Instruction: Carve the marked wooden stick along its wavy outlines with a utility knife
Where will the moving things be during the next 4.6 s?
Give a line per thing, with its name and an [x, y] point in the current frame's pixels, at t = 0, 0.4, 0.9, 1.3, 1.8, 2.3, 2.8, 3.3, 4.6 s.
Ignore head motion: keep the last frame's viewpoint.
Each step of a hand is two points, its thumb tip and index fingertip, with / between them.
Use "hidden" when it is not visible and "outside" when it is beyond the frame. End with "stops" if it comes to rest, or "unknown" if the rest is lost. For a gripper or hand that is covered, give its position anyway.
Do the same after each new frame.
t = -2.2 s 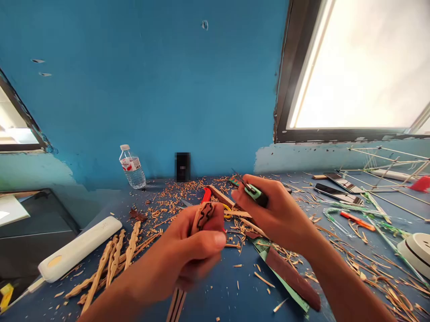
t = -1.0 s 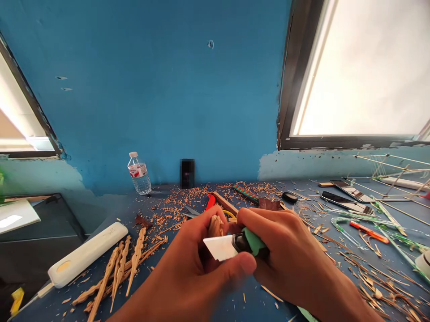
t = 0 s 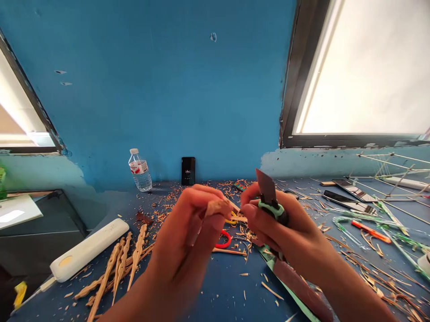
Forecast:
wooden stick with black wavy markings: [216, 209] [206, 177] [201, 184] [213, 219] [211, 226] [222, 228] [222, 227] [220, 214] [221, 211]
green and black utility knife: [271, 207] [275, 231] [271, 241] [271, 237] [270, 234] [259, 240] [257, 241] [248, 228] [243, 225]
left hand: [217, 214]/[228, 220] [212, 248]/[223, 245] [250, 258]/[252, 243] [212, 222]/[222, 221] [250, 254]/[217, 246] [262, 271]/[229, 261] [256, 253]/[230, 257] [241, 228]/[225, 245] [250, 231]/[221, 237]
right hand: [243, 203]/[244, 217] [242, 236]/[235, 242] [229, 263]/[241, 260] [236, 249]/[248, 256] [258, 229]/[268, 235] [243, 243]/[264, 245] [244, 241]/[261, 244] [243, 228]/[248, 231] [239, 229]/[245, 230]

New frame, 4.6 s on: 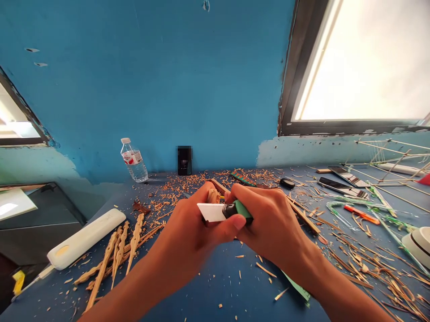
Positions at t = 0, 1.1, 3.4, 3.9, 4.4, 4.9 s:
wooden stick with black wavy markings: [212, 197] [208, 202] hidden hidden [302, 228] [334, 198]
green and black utility knife: [236, 211] [257, 186] [339, 190] [312, 205] [372, 190] [419, 190]
left hand: [242, 216]/[212, 223] [235, 208]/[209, 218] unknown
right hand: [232, 215]/[238, 216] [229, 187]/[242, 202] [305, 195]/[305, 192] [281, 210]/[279, 208] [347, 175]/[300, 161] [341, 170]/[341, 190]

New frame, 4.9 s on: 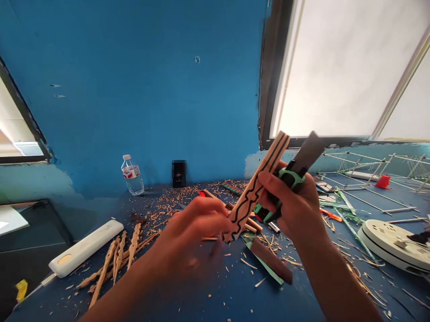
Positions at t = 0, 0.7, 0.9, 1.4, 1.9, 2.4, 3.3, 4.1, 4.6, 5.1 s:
wooden stick with black wavy markings: [257, 187] [219, 147] [202, 128] [161, 164] [176, 265] [174, 247] [199, 226] [212, 230] [209, 229] [206, 198]
green and black utility knife: [288, 181] [254, 206] [239, 214] [249, 202] [245, 201] [242, 217] [230, 219] [239, 182] [236, 207] [229, 210]
left hand: [219, 248]/[230, 230] [214, 209]/[212, 215] [209, 210]/[211, 213] [233, 224]/[226, 223] [227, 222]/[238, 224] [198, 215]/[211, 213] [220, 219]/[221, 218] [232, 206]/[225, 213] [229, 213]/[225, 207] [227, 207]/[216, 211]
right hand: [259, 173]/[266, 184] [231, 208]/[235, 212] [234, 217]/[232, 217] [221, 208]/[222, 209] [221, 215]/[220, 207] [241, 218]/[242, 219] [230, 212]/[237, 220] [234, 184]/[238, 189] [237, 209]/[241, 209] [224, 210]/[236, 211]

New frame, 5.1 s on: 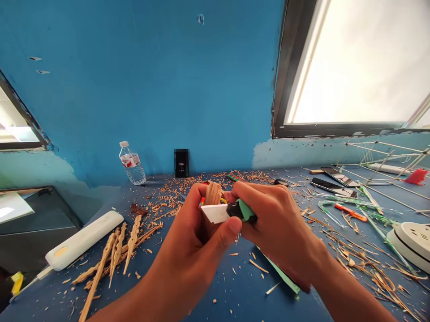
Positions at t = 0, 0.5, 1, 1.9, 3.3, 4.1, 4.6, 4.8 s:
wooden stick with black wavy markings: [212, 199] [203, 231] [198, 247] [201, 148] [217, 263] [217, 266] [211, 272] [207, 277]
green and black utility knife: [241, 211] [227, 196] [264, 175] [245, 203] [237, 275] [237, 269] [245, 254] [256, 280]
left hand: [242, 214]/[225, 217] [228, 191]/[217, 202] [231, 215]/[231, 219] [216, 198]/[216, 188] [239, 274]/[229, 282] [234, 257]/[234, 270] [220, 258]/[225, 272] [222, 272]/[219, 273]
right hand: [233, 211]/[251, 215] [230, 192]/[230, 196] [242, 176]/[250, 186] [205, 224]/[230, 221] [239, 275]/[239, 275] [240, 266]/[237, 270] [236, 255]/[234, 254] [242, 259]/[244, 279]

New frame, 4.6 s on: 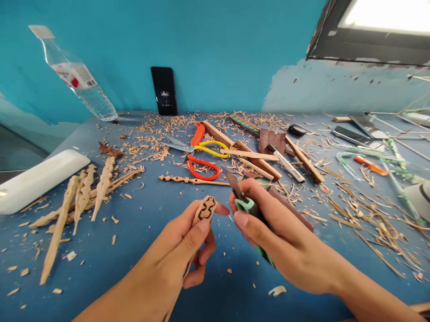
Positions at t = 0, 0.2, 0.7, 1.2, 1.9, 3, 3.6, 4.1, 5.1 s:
wooden stick with black wavy markings: [197, 231] [193, 231] [206, 225] [208, 224] [185, 172] hidden hidden hidden hidden
green and black utility knife: [249, 213] [258, 238] [236, 240] [235, 251] [255, 291] [335, 208] hidden hidden hidden
left hand: [211, 215]/[216, 228] [213, 226]/[208, 225] [204, 227]/[207, 234] [205, 226]/[206, 235] [207, 240]/[210, 234] unknown
right hand: [236, 214]/[232, 211] [242, 216]/[240, 233] [229, 229]/[230, 241] [228, 228]/[233, 247] [221, 248]/[233, 242] [272, 176]/[275, 171] unknown

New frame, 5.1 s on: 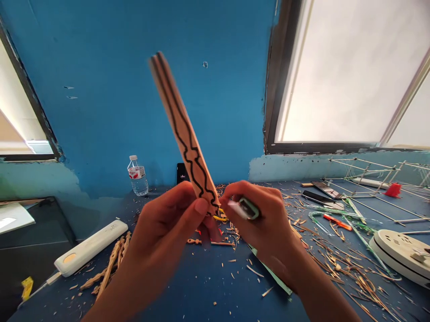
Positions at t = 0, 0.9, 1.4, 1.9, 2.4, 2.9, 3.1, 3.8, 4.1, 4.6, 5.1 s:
wooden stick with black wavy markings: [187, 141] [188, 250] [192, 252] [213, 205] [203, 218] [186, 222] [196, 204] [233, 193] [250, 187] [245, 141] [245, 144]
green and black utility knife: [247, 208] [255, 192] [244, 212] [236, 216] [225, 196] [246, 186] [243, 196] [274, 190] [293, 188] [263, 218] [241, 225]
left hand: [209, 197]/[214, 215] [218, 197]/[232, 214] [229, 220]/[229, 212] [239, 226]/[223, 220] [226, 196]/[219, 203] [203, 188]/[213, 187] [202, 187]/[212, 178] [227, 235]/[226, 194] [215, 223]/[229, 217] [210, 207]/[213, 241] [217, 202]/[216, 238]
right hand: [224, 206]/[228, 208] [229, 208]/[229, 203] [236, 211]/[244, 217] [227, 212]/[241, 221] [225, 192]/[229, 199] [223, 188]/[233, 194] [217, 204]/[222, 206] [244, 180]/[242, 174] [262, 175]/[262, 169] [231, 209]/[245, 221] [227, 226]/[230, 237]

